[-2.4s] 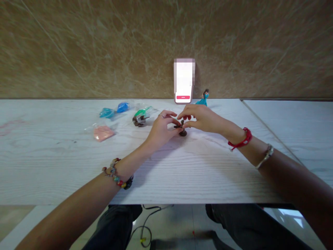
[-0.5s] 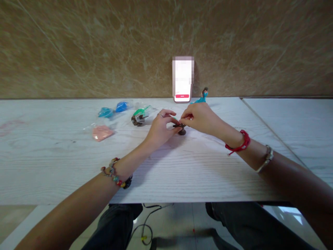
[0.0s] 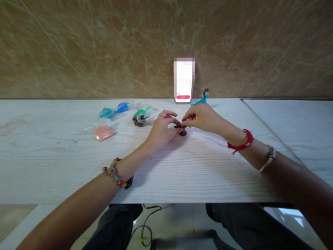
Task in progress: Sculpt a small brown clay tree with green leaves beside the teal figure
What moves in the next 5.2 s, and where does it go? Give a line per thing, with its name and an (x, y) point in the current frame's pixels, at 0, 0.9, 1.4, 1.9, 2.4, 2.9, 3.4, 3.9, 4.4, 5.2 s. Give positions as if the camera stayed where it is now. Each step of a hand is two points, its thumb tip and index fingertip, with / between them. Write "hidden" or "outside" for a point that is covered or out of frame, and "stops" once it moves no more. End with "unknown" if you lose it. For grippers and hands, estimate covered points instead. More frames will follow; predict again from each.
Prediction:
curled brown clay strip: hidden hidden hidden hidden hidden hidden (176, 149) (181, 144) (181, 143) (159, 136)
left hand: (182, 128)/(181, 126) (182, 128)/(182, 126) (183, 128)/(182, 126) (184, 129)/(182, 126) (166, 134)/(165, 122) (159, 135)/(160, 131) (177, 148)/(170, 137) (181, 148)/(179, 148) (181, 147)/(179, 150) (158, 138)/(155, 140)
right hand: (182, 123)/(182, 124) (185, 122)/(183, 123) (183, 123)/(178, 123) (183, 125)/(179, 124) (188, 114)/(186, 114) (200, 117)/(200, 120) (182, 151)/(176, 147) (182, 145)/(181, 144) (181, 146)/(179, 145) (200, 122)/(199, 129)

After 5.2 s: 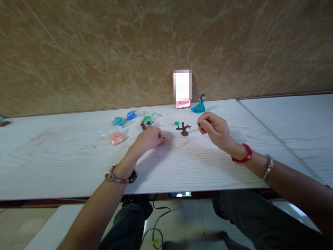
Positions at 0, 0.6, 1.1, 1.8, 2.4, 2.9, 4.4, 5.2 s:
curled brown clay strip: (164, 138) (164, 136) (165, 136) (180, 143) (157, 135) hidden (185, 143) (163, 139)
left hand: (163, 139)/(161, 141) (165, 134)/(165, 132) (168, 139)/(165, 138) (180, 143)/(178, 140) (163, 133)/(163, 134) (166, 133)/(166, 134) (184, 143)/(186, 144) (160, 137)/(166, 136)
right hand: (197, 122)/(196, 128) (187, 149)/(189, 149) (184, 148)/(185, 148) (182, 144)/(180, 143) (183, 145)/(182, 148) (184, 149)/(182, 150) (185, 138)/(181, 138) (187, 134)/(184, 134)

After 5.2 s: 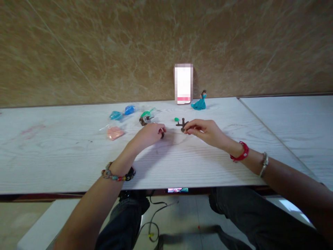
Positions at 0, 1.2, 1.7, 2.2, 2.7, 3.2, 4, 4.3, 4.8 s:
tiny brown clay twig: (184, 131) (192, 138) hidden hidden hidden hidden hidden (207, 137) (203, 136)
left hand: (159, 132)/(165, 133) (161, 130)/(161, 127) (161, 130)/(161, 126) stops
right hand: (188, 130)/(185, 130) (200, 146)/(191, 138) (191, 143)/(188, 145) (202, 143)/(198, 144) (206, 139)/(202, 141) (210, 147)/(201, 141) (211, 146)/(202, 139) (212, 142)/(203, 137) (206, 135)/(205, 138)

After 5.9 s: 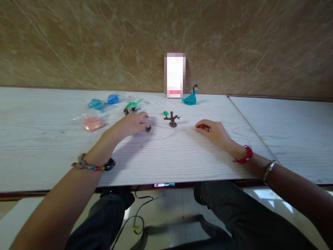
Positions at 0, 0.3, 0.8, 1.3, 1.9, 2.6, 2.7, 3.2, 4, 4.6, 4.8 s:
tiny brown clay twig: (196, 128) (199, 126) (199, 127) (198, 127) (196, 128) (194, 129) (194, 129) (189, 113) (179, 113) stops
left hand: (147, 124)/(147, 118) (147, 123)/(148, 118) (147, 124)/(147, 118) (147, 124)/(148, 118) (147, 123)/(147, 118) (147, 123)/(147, 117) (147, 123)/(148, 117) (150, 114)/(150, 117) (175, 120)/(173, 114) stops
right hand: (196, 129)/(195, 128) (200, 127)/(198, 128) (197, 127)/(194, 129) (200, 131)/(195, 123) (203, 135)/(196, 130) (200, 130)/(195, 124) (197, 130)/(193, 126) (190, 115)/(187, 113) (179, 112)/(180, 112) stops

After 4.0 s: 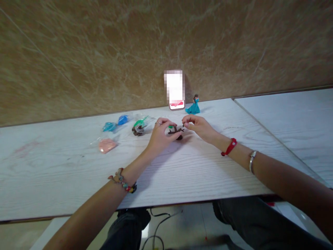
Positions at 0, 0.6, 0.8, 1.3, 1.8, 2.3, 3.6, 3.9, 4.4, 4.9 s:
left hand: (180, 132)/(177, 127) (179, 131)/(178, 129) (179, 131)/(178, 129) (178, 131)/(178, 129) (179, 131)/(178, 129) (179, 131)/(178, 129) (179, 138)/(176, 135) stops
right hand: (183, 125)/(184, 124) (181, 127)/(184, 126) (180, 127)/(184, 126) (181, 127)/(184, 126) (181, 127)/(183, 126) (180, 127)/(183, 126) (182, 135)/(183, 131) (182, 134)/(184, 129) stops

